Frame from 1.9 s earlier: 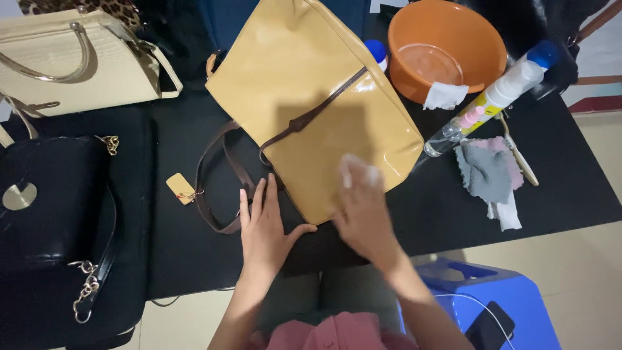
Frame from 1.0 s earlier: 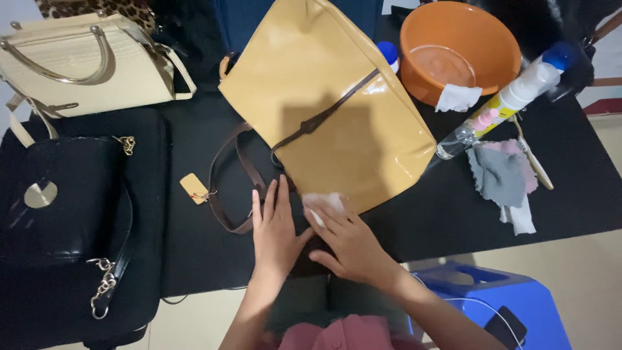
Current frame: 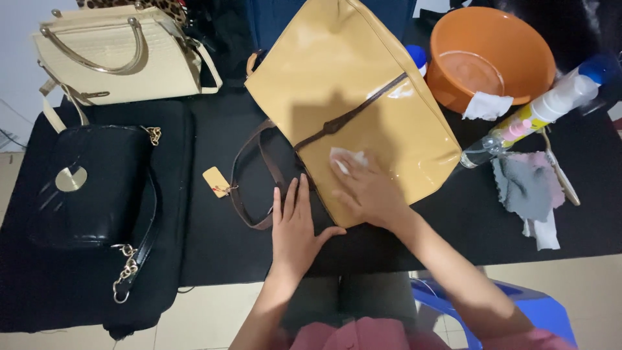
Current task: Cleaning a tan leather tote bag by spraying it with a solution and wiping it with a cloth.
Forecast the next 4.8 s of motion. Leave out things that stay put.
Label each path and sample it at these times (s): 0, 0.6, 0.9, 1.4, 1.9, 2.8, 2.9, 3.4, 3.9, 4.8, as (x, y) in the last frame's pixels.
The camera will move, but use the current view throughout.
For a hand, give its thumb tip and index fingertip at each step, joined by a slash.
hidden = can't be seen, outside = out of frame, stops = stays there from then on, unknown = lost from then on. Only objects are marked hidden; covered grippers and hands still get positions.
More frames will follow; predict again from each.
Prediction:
white wiping cloth: (347, 160) (341, 165) (354, 174) (353, 166) (342, 205) (361, 210) (387, 198) (357, 208) (425, 174) (355, 183)
right hand: (332, 195)/(325, 163) (320, 205)/(323, 167) (330, 215)/(333, 175) (332, 205)/(332, 165) (326, 253)/(320, 209) (353, 247)/(346, 209) (375, 233)/(370, 196) (346, 243)/(343, 207) (393, 211)/(407, 168) (347, 220)/(341, 180)

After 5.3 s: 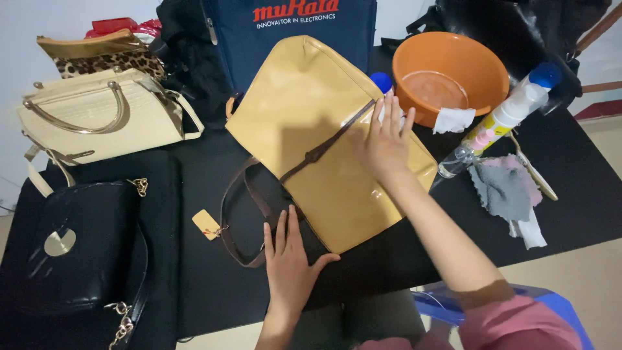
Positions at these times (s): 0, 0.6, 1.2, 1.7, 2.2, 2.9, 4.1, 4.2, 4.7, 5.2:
white wiping cloth: (391, 113) (326, 159) (370, 126) (307, 171) (353, 163) (362, 156) (348, 172) (329, 171) (326, 178) (328, 190)
right hand: (350, 128)/(382, 98) (287, 177)/(321, 149) (359, 163)/(357, 129) (297, 203)/(296, 171) (348, 195)/(338, 163) (352, 193)/(357, 170) (338, 204)/(332, 177) (318, 205)/(314, 178) (322, 212)/(312, 183) (327, 221)/(313, 194)

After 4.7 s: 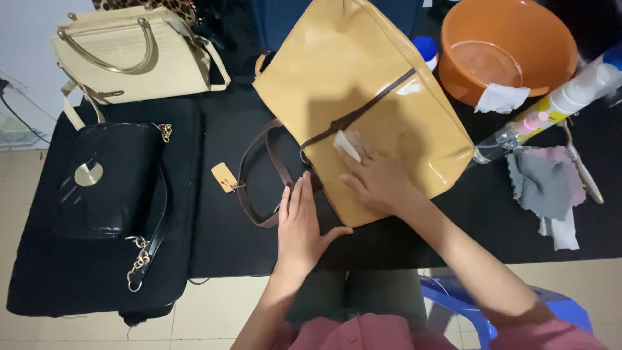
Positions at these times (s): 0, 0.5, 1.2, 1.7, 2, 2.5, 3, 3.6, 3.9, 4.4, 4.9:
white wiping cloth: (348, 145) (348, 157) (364, 149) (362, 165) (346, 136) (321, 145) (316, 156) (349, 153) (364, 194) (357, 208) (413, 189)
right hand: (339, 179)/(332, 148) (343, 188)/(332, 159) (359, 176)/(349, 150) (361, 196)/(346, 167) (325, 173)/(325, 140) (316, 176)/(304, 151) (320, 179)/(298, 168) (340, 190)/(333, 155) (354, 234)/(349, 193) (352, 244)/(350, 209) (398, 224)/(399, 190)

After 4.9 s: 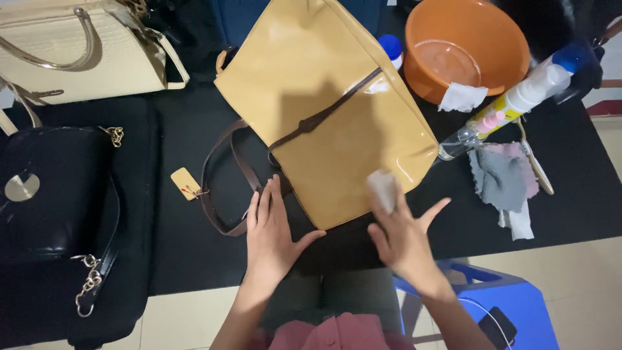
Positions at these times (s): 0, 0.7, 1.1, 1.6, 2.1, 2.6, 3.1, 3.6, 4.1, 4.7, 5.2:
white wiping cloth: (383, 190) (317, 208) (354, 168) (362, 179) (326, 203) (386, 74) (316, 131) (450, 212) (467, 206) stops
grey and pink cloth: (502, 175) (502, 175) (502, 175) (502, 175) (502, 175) (502, 175) (502, 175) (502, 175) (502, 175) (526, 173) (583, 171)
right hand: (370, 225)/(369, 191) (307, 260)/(310, 210) (333, 210)/(338, 173) (357, 218)/(360, 201) (325, 242)/(319, 210) (352, 116)/(378, 79) (279, 168)/(308, 128) (457, 199)/(444, 199) (480, 205)/(495, 187) (563, 169)/(553, 147) (611, 186)/outside

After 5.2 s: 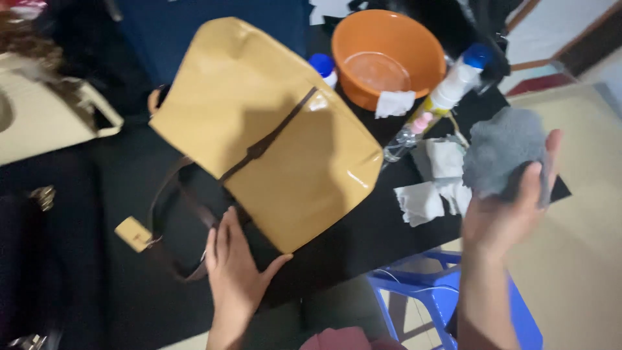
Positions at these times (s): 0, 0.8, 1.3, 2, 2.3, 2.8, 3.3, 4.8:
grey and pink cloth: (505, 156) (261, 166) (241, 187) (268, 215) (282, 227) (314, 185) (276, 220) (341, 182)
left hand: (290, 257)/(231, 211) (296, 255)/(232, 212) (295, 256)/(231, 214) (292, 258)/(230, 214) (290, 257)/(230, 213) (296, 255)/(232, 213) (288, 259)/(235, 213) (293, 251)/(252, 209)
right hand: (524, 169)/(545, 141) (231, 200)/(236, 162) (245, 224)/(220, 210) (281, 250)/(254, 243) (298, 254)/(269, 255) (320, 202)/(303, 180) (276, 266)/(256, 242) (335, 219)/(323, 187)

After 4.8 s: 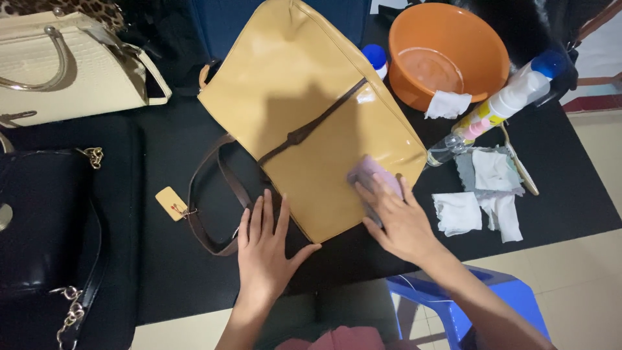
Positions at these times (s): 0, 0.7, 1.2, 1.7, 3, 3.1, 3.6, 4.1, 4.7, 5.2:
grey and pink cloth: (374, 182) (418, 153) (375, 180) (338, 151) (311, 151) (308, 156) (273, 175) (371, 103) (308, 157) (372, 122)
left hand: (320, 244)/(285, 197) (322, 246)/(278, 196) (321, 246)/(271, 197) stops
right hand: (365, 219)/(357, 185) (368, 176)/(403, 148) (356, 216)/(361, 178) (308, 178)/(313, 145) (275, 173)/(299, 139) (277, 183)/(293, 147) (280, 205)/(263, 180) (351, 130)/(356, 100) (283, 187)/(293, 152) (343, 147)/(354, 115)

